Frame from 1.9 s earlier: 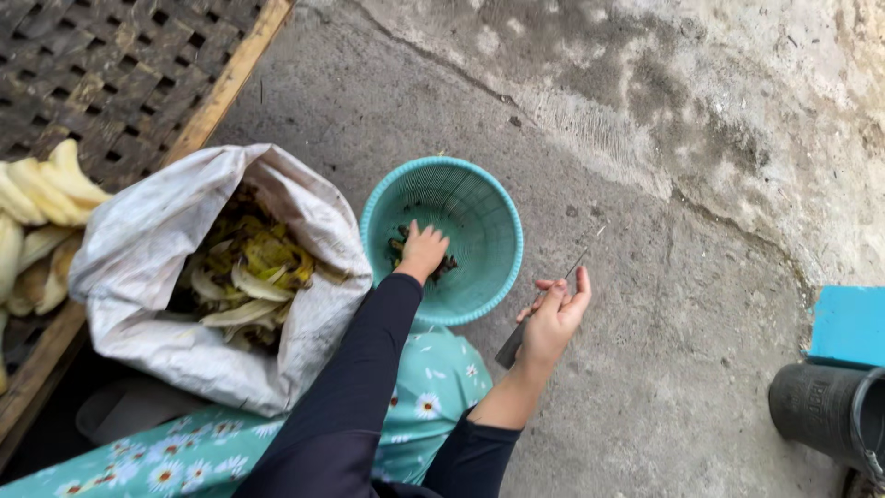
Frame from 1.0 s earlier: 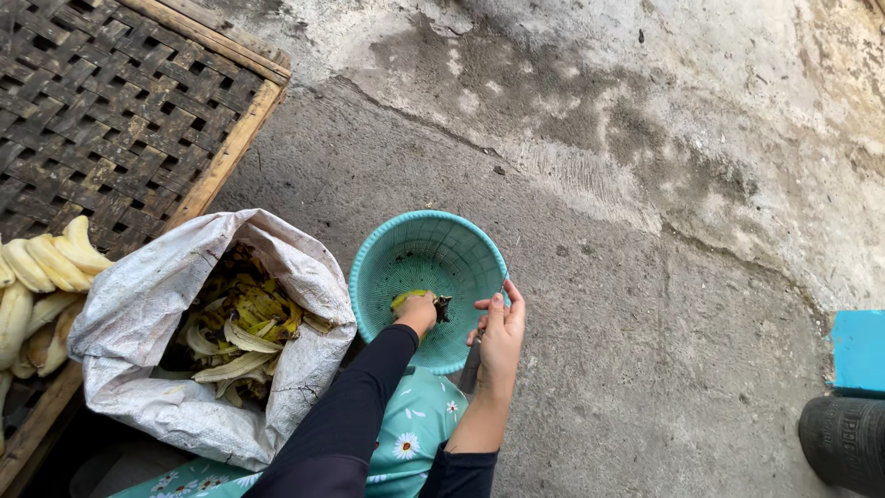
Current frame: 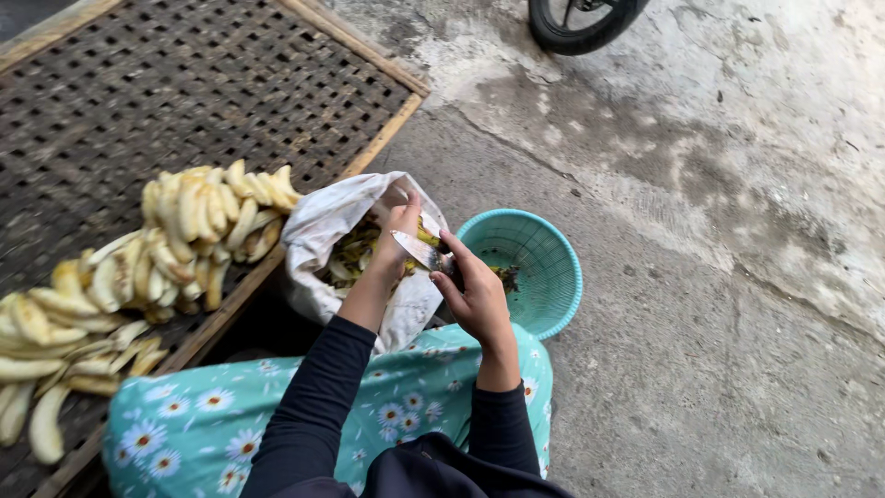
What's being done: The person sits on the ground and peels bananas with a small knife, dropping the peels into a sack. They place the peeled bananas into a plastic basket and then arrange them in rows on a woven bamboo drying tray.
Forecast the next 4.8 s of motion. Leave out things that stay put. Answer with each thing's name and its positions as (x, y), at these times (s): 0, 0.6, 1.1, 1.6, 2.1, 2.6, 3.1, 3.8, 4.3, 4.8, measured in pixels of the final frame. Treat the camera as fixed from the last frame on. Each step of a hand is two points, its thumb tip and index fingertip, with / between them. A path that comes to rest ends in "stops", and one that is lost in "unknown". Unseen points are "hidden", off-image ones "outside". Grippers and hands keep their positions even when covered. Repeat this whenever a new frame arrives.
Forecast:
small knife: (442, 263) (376, 275) (402, 269) (325, 309) (353, 292) (398, 267) (389, 261) (423, 266) (373, 270) (371, 276)
small banana: (423, 234) (365, 285) (346, 266) (340, 255) (328, 248) (314, 251) (355, 262) (313, 253) (318, 260) (344, 267)
left hand: (412, 190)/(427, 211) (361, 270)/(375, 276) (361, 270)/(347, 251) (338, 269)/(316, 268) (331, 265)/(314, 261) (308, 252)/(296, 230) (354, 272)/(352, 253) (305, 254)/(298, 239) (313, 257)/(307, 244) (324, 260)/(324, 234)
right hand: (433, 277)/(447, 232) (381, 284)/(377, 268) (394, 252)/(396, 241) (327, 317)/(313, 276) (351, 279)/(333, 261) (393, 249)/(393, 228) (368, 258)/(367, 251) (411, 235)/(411, 239) (348, 275)/(344, 261) (363, 280)/(361, 272)

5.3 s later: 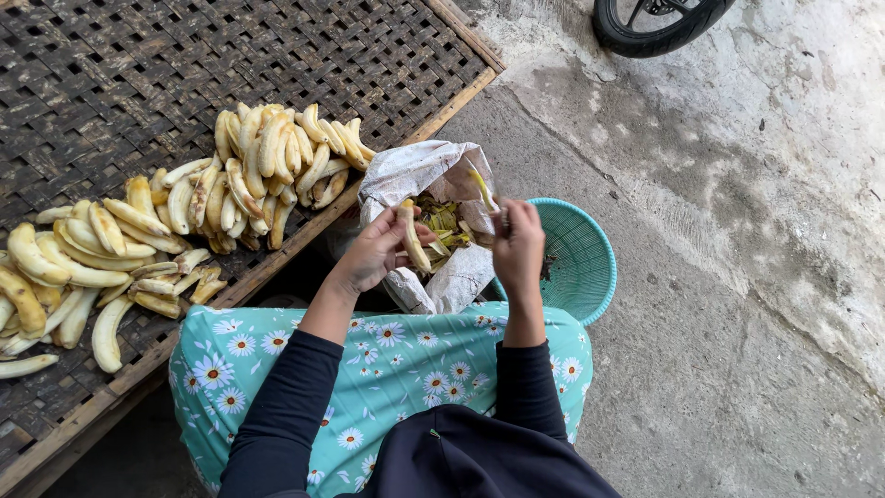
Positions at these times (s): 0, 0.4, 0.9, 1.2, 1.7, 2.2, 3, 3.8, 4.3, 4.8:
small knife: (501, 221) (444, 233) (453, 237) (372, 273) (367, 273) (369, 274) hidden (632, 296) (623, 313) (614, 304)
small banana: (413, 237) (415, 225) (361, 224) (342, 228) (344, 231) (337, 230) (377, 250) (332, 139) stops
left hand: (406, 224)/(419, 212) (405, 222)/(412, 205) (337, 193)/(349, 187) (310, 201)/(332, 194) (313, 202)/(335, 198) (304, 201)/(327, 197) (354, 213)/(378, 214) (387, 104)/(382, 85) (514, 265)/(511, 262) (535, 269)/(533, 258)
right hand: (496, 213)/(496, 203) (431, 241)/(435, 236) (437, 242)/(453, 202) (382, 281)/(375, 240) (376, 281)/(362, 248) (377, 281)/(365, 247) (397, 260)/(386, 224) (638, 275)/(671, 265) (643, 300)/(649, 296) (633, 292)/(633, 284)

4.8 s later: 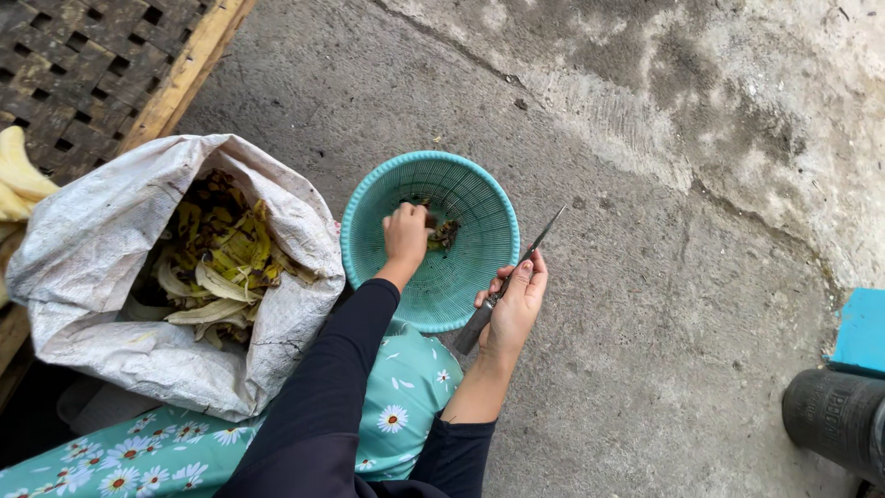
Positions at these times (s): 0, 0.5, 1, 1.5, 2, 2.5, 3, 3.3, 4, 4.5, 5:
small knife: (509, 281) (500, 281) (447, 290) (176, 352) (208, 309) (233, 272) (247, 263) (294, 262) (175, 339) (326, 227) (253, 288)
small banana: hidden hidden (411, 195) (121, 336) (134, 327) (130, 274) (176, 278) (50, 269) (124, 282) (158, 335) (197, 293)
left hand: (431, 227)/(425, 213) (472, 243)/(465, 225) (420, 207)/(415, 183) (132, 328)/(104, 321) (136, 328)/(110, 321) (131, 275)/(96, 242) (174, 285)/(160, 266) (15, 273)/(5, 257) (127, 276)/(150, 264) (150, 379)/(187, 313) (185, 317)/(186, 274)
right hand: (528, 264)/(532, 247) (519, 261)/(518, 246) (460, 243)/(483, 203) (186, 371)/(167, 304) (207, 283)/(190, 295) (199, 275)/(215, 236) (216, 257)/(218, 256) (260, 247)/(267, 217) (153, 342)/(139, 320) (297, 219)/(296, 214) (221, 275)/(198, 274)

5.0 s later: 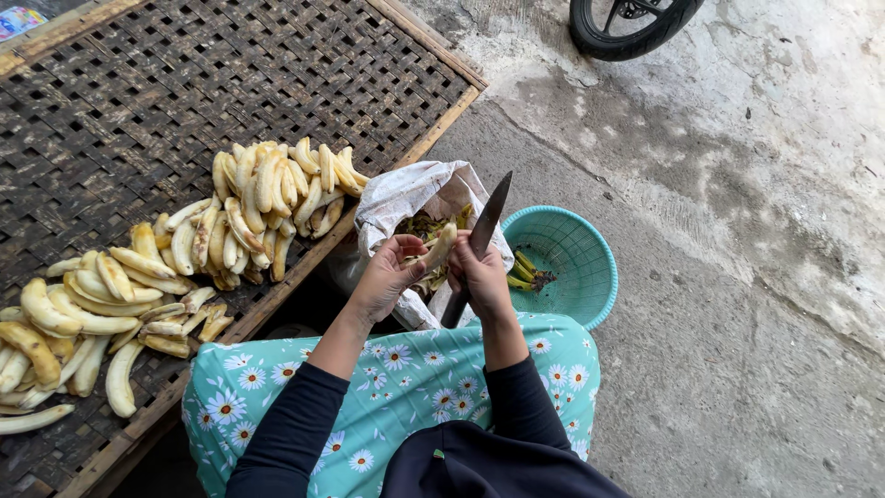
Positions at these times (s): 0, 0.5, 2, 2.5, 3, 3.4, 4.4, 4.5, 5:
small knife: (477, 249) (458, 257) (407, 275) (480, 262) (542, 251) (587, 243) (601, 310) (596, 309) (589, 276)
small banana: (437, 250) (424, 259) (379, 231) (411, 255) (404, 262) (317, 148) (320, 138) stops
small bunch of unpeeled bananas: (524, 273) (524, 273) (524, 273) (524, 273) (524, 273) (524, 273) (555, 263) (578, 247) (566, 265)
left hand: (424, 265)/(422, 244) (413, 253)/(429, 248) (332, 194)/(358, 192) (370, 210)/(395, 211) (403, 231)/(412, 219) (334, 150)/(296, 125) (547, 249)/(545, 244) (563, 242)/(564, 234) (543, 268)/(533, 261)
right hand: (464, 236)/(445, 236) (440, 249)/(435, 247) (416, 286)/(405, 249) (421, 277)/(414, 240) (420, 273)/(417, 235) (584, 243)/(614, 222) (621, 279)/(607, 290) (633, 283)/(604, 287) (596, 256)/(594, 239)

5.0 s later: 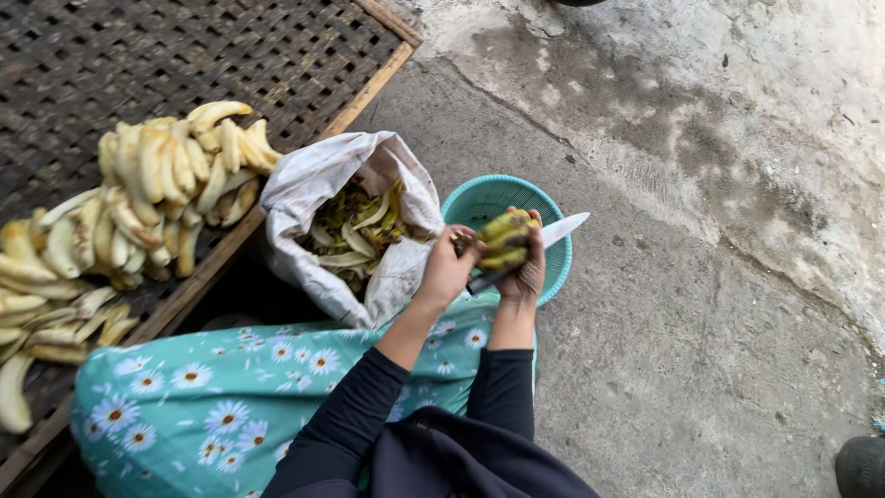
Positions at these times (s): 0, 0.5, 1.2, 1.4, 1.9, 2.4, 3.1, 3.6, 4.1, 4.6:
small knife: (528, 252) (434, 235) (431, 256) (431, 261) (359, 222) (337, 230) (387, 239) (367, 234) (411, 210) (392, 218)
small bunch of unpeeled bananas: (503, 241) (410, 221) (399, 208) (402, 225) (356, 225) stops
small banana: hidden hidden hidden (388, 212) (334, 220) (322, 233) (294, 224) (295, 217) (327, 235) (344, 227)
left hand: (482, 244)/(473, 237) (363, 209)/(346, 196) (402, 244)/(391, 201) (396, 220)/(383, 201) (348, 224)/(343, 204) (332, 232)/(327, 209) (307, 226)/(290, 207) (309, 221)/(290, 196) (331, 249)/(349, 225) (330, 231)/(321, 215)
right hand: (534, 230)/(534, 211) (403, 211)/(432, 200) (385, 210)/(423, 187) (423, 197)/(446, 187) (359, 233)/(366, 193) (339, 243)/(353, 207) (402, 207)/(375, 221) (331, 238)/(340, 216) (399, 198)/(404, 186) (368, 211)/(363, 208)

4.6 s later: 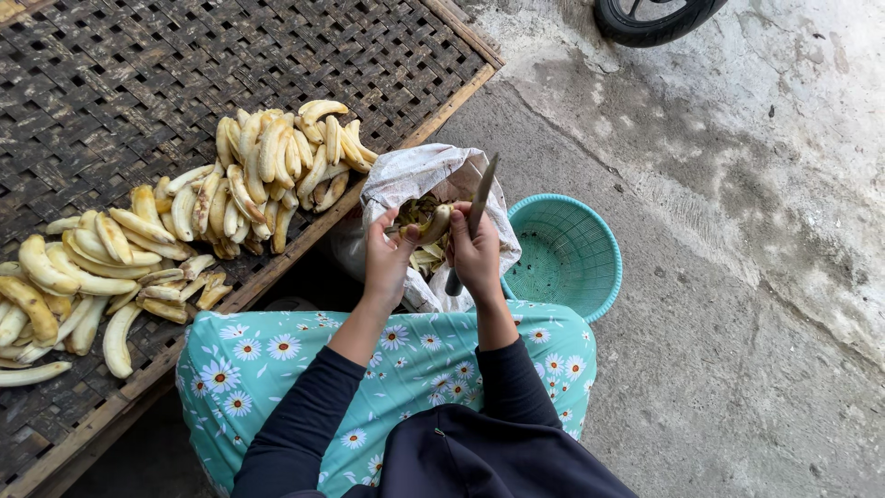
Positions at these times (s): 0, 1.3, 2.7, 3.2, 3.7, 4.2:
small knife: (473, 224) (408, 256) hidden (537, 220) (513, 229) (495, 219)
small banana: (430, 227) (376, 199) (402, 232) (324, 130) stops
left hand: (408, 230)/(398, 215) (327, 164)/(362, 152) (407, 204)/(412, 196) (373, 121)/(367, 98) (435, 225)/(437, 214) (460, 224)/(442, 209)
right hand: (453, 215)/(446, 212) (421, 272)/(411, 230) (421, 251)/(421, 212) (532, 221)/(558, 200) (505, 227)/(525, 201) (492, 228)/(509, 202)

